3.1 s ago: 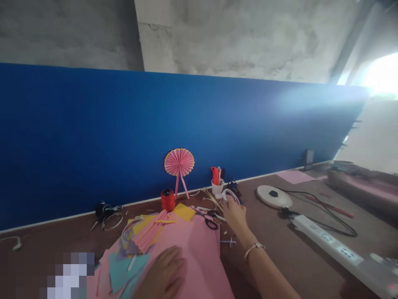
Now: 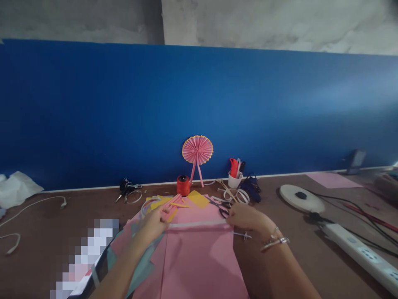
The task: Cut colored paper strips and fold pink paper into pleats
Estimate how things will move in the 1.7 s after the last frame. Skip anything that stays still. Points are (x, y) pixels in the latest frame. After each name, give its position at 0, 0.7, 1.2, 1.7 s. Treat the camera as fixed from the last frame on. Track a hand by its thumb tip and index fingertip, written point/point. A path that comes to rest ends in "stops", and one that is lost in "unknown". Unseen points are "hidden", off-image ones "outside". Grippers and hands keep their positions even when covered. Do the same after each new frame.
white tape roll: (231, 218) (229, 196) (224, 194) (242, 194)
white tape strip: (196, 224) (190, 203) (188, 199) (188, 203)
left hand: (165, 224)/(169, 214) (167, 203)/(165, 198) (160, 201)/(158, 192) (154, 207)/(159, 193)
right hand: (233, 221)/(239, 226) (231, 200)/(239, 208) (228, 194)/(239, 202) (239, 195)/(237, 195)

